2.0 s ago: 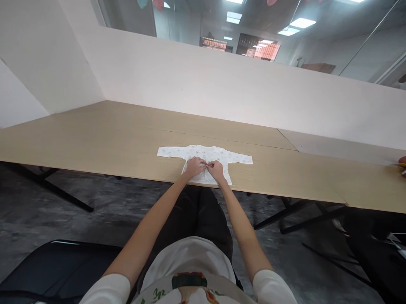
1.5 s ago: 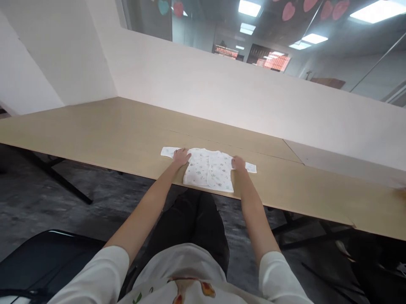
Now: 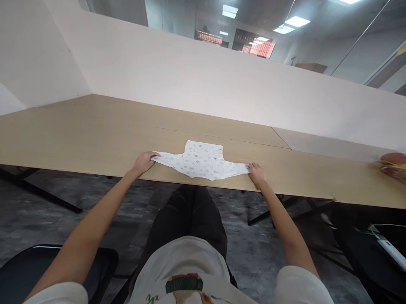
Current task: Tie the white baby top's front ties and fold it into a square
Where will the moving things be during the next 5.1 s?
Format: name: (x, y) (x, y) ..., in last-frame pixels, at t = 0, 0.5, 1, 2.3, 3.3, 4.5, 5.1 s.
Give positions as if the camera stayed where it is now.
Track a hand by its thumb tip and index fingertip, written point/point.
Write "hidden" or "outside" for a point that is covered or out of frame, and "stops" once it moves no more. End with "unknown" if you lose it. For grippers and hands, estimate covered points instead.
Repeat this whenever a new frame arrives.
left hand: (153, 161)/(161, 157) (143, 148)/(147, 149) (154, 157)/(153, 151) (209, 159)/(211, 155) (182, 169)/(184, 170) (183, 152)/(184, 151) (175, 148)/(178, 150)
right hand: (251, 170)/(248, 168) (252, 169)/(252, 168) (255, 166)/(254, 160) (169, 236)/(164, 224) (225, 178)/(220, 176) (223, 156)/(221, 156) (236, 157)/(233, 156)

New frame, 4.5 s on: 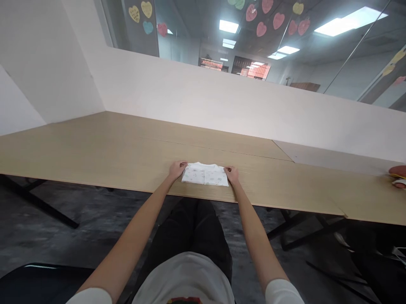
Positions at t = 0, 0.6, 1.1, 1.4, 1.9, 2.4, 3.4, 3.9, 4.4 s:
left hand: (186, 164)/(187, 164) (179, 160)/(181, 163) (187, 166)/(187, 165) (187, 166)/(186, 166) (187, 166)/(187, 166) (187, 168)/(187, 167) (187, 167)/(187, 167) (187, 167)/(187, 167) (190, 160)/(188, 161)
right hand: (226, 169)/(224, 169) (239, 170)/(235, 168) (236, 170)/(232, 169) (232, 170)/(228, 170) (225, 169)/(223, 169) (224, 171)/(223, 171) (224, 171)/(224, 171) (224, 171)/(223, 171) (226, 164)/(228, 167)

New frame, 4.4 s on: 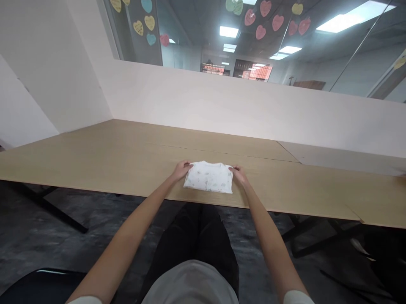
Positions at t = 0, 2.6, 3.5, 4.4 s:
left hand: (193, 164)/(192, 166) (205, 166)/(206, 168) (208, 168)/(209, 169) (209, 168)/(211, 169)
right hand: (229, 168)/(232, 170) (217, 166)/(214, 166) (212, 169)/(210, 168) (214, 168)/(214, 168)

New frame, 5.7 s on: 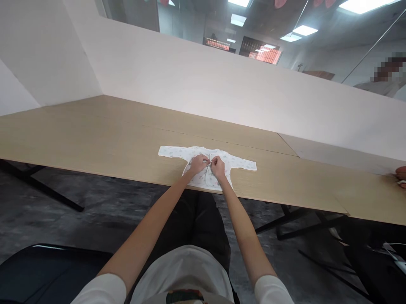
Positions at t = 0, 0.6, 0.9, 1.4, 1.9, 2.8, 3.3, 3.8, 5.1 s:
left hand: (209, 162)/(210, 162) (211, 162)/(211, 162) (208, 168)/(207, 170) (207, 171)/(207, 173) (208, 171)/(208, 172) (203, 157)/(206, 156) (210, 156)/(210, 155) (209, 155)/(211, 154) (206, 156)/(209, 155)
right hand: (214, 162)/(212, 161) (214, 160)/(215, 157) (215, 167)/(214, 164) (211, 172)/(209, 167) (212, 171)/(210, 169) (208, 157)/(210, 157) (214, 158)/(211, 158) stops

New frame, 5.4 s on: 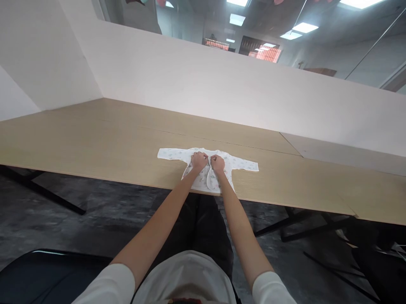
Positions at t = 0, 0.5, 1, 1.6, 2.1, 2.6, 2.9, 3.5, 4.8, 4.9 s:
left hand: (205, 158)/(207, 158) (209, 163)/(209, 163) (210, 160)/(211, 162) (209, 160)/(210, 160) (209, 161)/(211, 160) (206, 163)/(208, 163) (204, 163)/(206, 164) (209, 173)/(210, 173) stops
right hand: (213, 159)/(210, 159) (210, 160)/(209, 161) (214, 163)/(212, 159) (214, 162)/(211, 159) (213, 164)/(212, 162) (213, 164)/(209, 164) (211, 165)/(209, 167) (213, 172)/(212, 168) stops

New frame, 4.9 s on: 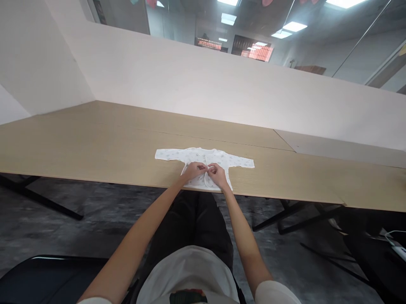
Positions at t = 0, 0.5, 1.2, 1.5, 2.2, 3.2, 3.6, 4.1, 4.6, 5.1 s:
left hand: (207, 169)/(208, 171) (203, 170)/(207, 168) (206, 169)/(210, 167) (200, 166)/(201, 166) (180, 143)/(177, 141) (144, 161)/(146, 162) (158, 161)/(161, 160) (158, 160)/(156, 156) (157, 160)/(155, 158) (157, 158)/(153, 152)
right hand: (209, 171)/(208, 167) (210, 171)/(208, 168) (209, 175)/(206, 174) (227, 158)/(226, 158) (236, 149)/(239, 148) (256, 175)/(252, 171) (251, 170)/(250, 169) (254, 167)/(253, 166) (210, 154)/(211, 149) (200, 176)/(199, 174)

